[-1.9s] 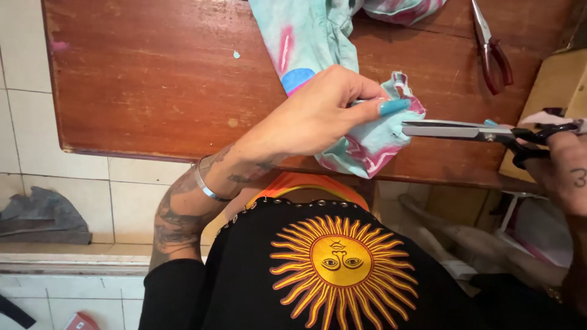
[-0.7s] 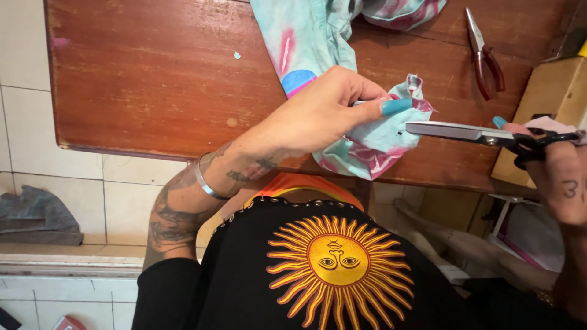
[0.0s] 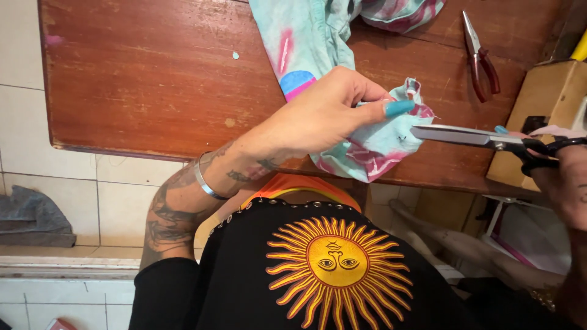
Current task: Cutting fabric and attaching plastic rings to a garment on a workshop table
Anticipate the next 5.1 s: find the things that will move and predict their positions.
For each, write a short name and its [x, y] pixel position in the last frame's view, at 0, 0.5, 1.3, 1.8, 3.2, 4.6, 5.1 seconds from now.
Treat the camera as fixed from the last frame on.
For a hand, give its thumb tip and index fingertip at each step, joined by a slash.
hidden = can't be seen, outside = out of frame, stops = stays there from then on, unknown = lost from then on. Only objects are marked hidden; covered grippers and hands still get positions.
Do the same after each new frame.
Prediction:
turquoise and pink painted garment: [333, 62] [329, 69] [341, 63] [363, 62] [363, 59] [368, 58] [368, 55]
black-handled scissors: [501, 144] [499, 142] [486, 168] [440, 170] [442, 170] [457, 184] [458, 181]
left hand: [408, 104]/[366, 131] [412, 112]/[355, 129] [390, 99]/[403, 111] [400, 102]/[410, 115] [396, 106]/[410, 110] [391, 121]/[397, 128] [398, 122]/[405, 127]
right hand: [521, 153]/[512, 137] [527, 135]/[512, 132] [459, 187]/[494, 156] [425, 184]/[473, 201] [421, 186]/[469, 198] [448, 202]/[487, 205] [445, 199]/[489, 210]

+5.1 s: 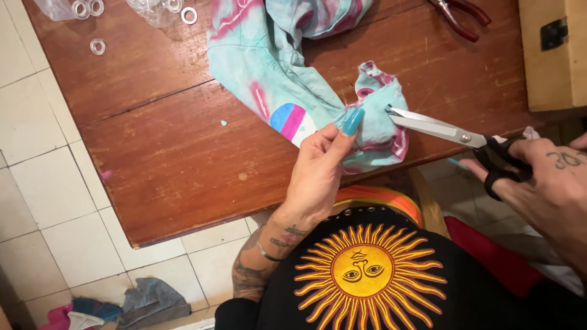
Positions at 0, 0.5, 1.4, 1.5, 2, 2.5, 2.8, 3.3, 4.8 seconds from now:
turquoise and pink painted garment: [298, 87] [298, 84] [303, 82] [304, 82] [303, 84] [301, 82] [303, 79] [304, 78] [258, 12]
black-handled scissors: [470, 140] [469, 145] [463, 148] [461, 151] [451, 152] [466, 141] [464, 138] [469, 140] [441, 89]
left hand: [352, 127]/[365, 126] [353, 122]/[361, 108] [363, 126]/[368, 109] [365, 128]/[369, 113] [372, 130]/[372, 115] [367, 124]/[372, 109] [374, 124]/[377, 109] [374, 123]/[380, 107] [174, 125]/[178, 103]
right hand: [464, 164]/[519, 156] [463, 179]/[520, 158] [450, 182]/[504, 168] [451, 190]/[481, 172] [435, 183]/[480, 174] [443, 175]/[506, 157] [441, 168]/[505, 158] [453, 173]/[506, 160] [430, 121]/[463, 107]

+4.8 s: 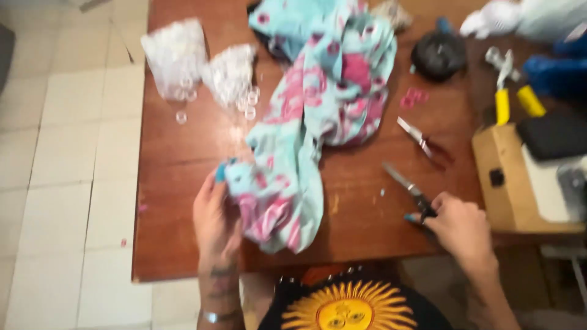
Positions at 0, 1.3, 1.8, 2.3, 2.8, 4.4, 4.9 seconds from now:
turquoise and pink painted garment: [303, 124] [309, 135] [309, 141] [312, 133] [302, 135] [295, 140] [289, 150]
black-handled scissors: [415, 194] [400, 171] stops
handful of pink plastic rings: hidden hidden hidden [389, 65] [364, 59] [416, 117] [416, 117]
left hand: [231, 176]/[235, 163] [300, 211]/[297, 201] [300, 211]/[302, 212] [297, 207]/[300, 212] [293, 206]/[297, 205] [302, 187]/[305, 180] [295, 208]/[297, 207]
right hand: [410, 219]/[435, 213] [327, 191]/[336, 190] [451, 89]/[454, 92] [329, 67]/[345, 40] [349, 54]/[355, 58] [439, 105]/[443, 100] unknown

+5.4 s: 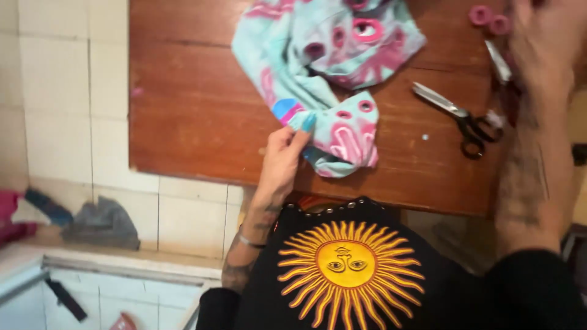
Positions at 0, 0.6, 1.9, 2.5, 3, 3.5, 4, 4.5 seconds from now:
turquoise and pink painted garment: [321, 78] [301, 103] [293, 124] [297, 151] [297, 154] [288, 156] [292, 167] [288, 166]
left hand: [308, 125]/[312, 134] [301, 138]/[299, 160] [323, 215]/[338, 192] [328, 228]/[328, 209] [324, 221]/[327, 210] [330, 227]/[328, 210] [319, 251]/[323, 240] [321, 239]/[322, 223]

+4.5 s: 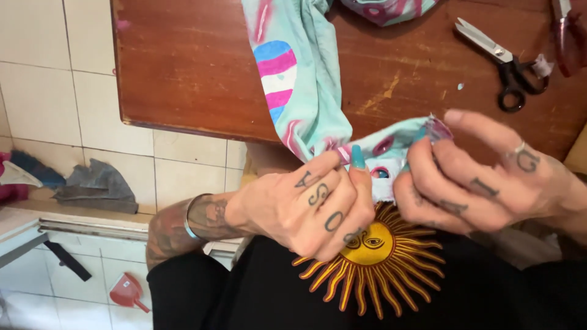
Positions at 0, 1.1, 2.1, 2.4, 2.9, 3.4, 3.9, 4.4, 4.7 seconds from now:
turquoise and pink painted garment: [321, 105] [322, 100] [327, 105] [342, 79] [311, 80] [317, 67] [319, 33] [309, 32] [300, 32]
left hand: [368, 190]/[363, 173] [369, 177]/[404, 174] [378, 220]/[375, 191] [349, 233]/[311, 188] [352, 146]/[365, 114] [353, 144]/[365, 105] [333, 112]/[334, 81] [320, 117]/[325, 91] [307, 98]/[320, 75]
right hand: [423, 171]/[416, 174] [447, 189]/[439, 173] [447, 207]/[437, 184] [424, 165]/[446, 129] [386, 161]/[379, 137] [392, 164]/[384, 129] [376, 136]/[358, 102] [337, 113]/[342, 125] [338, 106]/[340, 120]

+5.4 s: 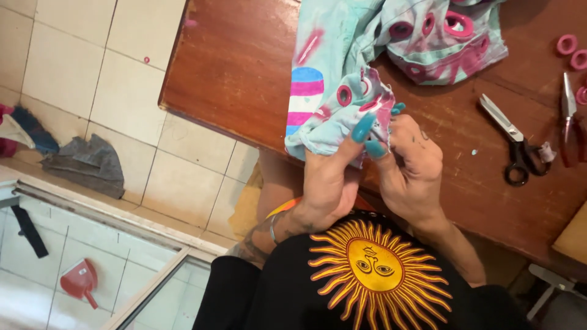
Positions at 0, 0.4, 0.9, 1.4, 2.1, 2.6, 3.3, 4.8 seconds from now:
turquoise and pink painted garment: [365, 72] [362, 82] [373, 77] [372, 75] [390, 74] [416, 74] [428, 72] [391, 90]
pink plastic ring: hidden [375, 150] [390, 145] [406, 140] [423, 147] [437, 162] hidden [403, 152]
left hand: [360, 121]/[361, 103] [370, 127]/[365, 107] [394, 138]/[383, 107] [379, 147]/[364, 122] [414, 164]/[409, 166] [434, 152]/[429, 166] [460, 164]/[440, 177] [395, 130]/[408, 135]
right hand: [374, 141]/[374, 151] [385, 151]/[388, 160] [413, 149]/[398, 150] [423, 139]/[405, 146] [427, 165]/[412, 161] [457, 157]/[427, 153] [455, 166]/[442, 166] [417, 143]/[402, 157]

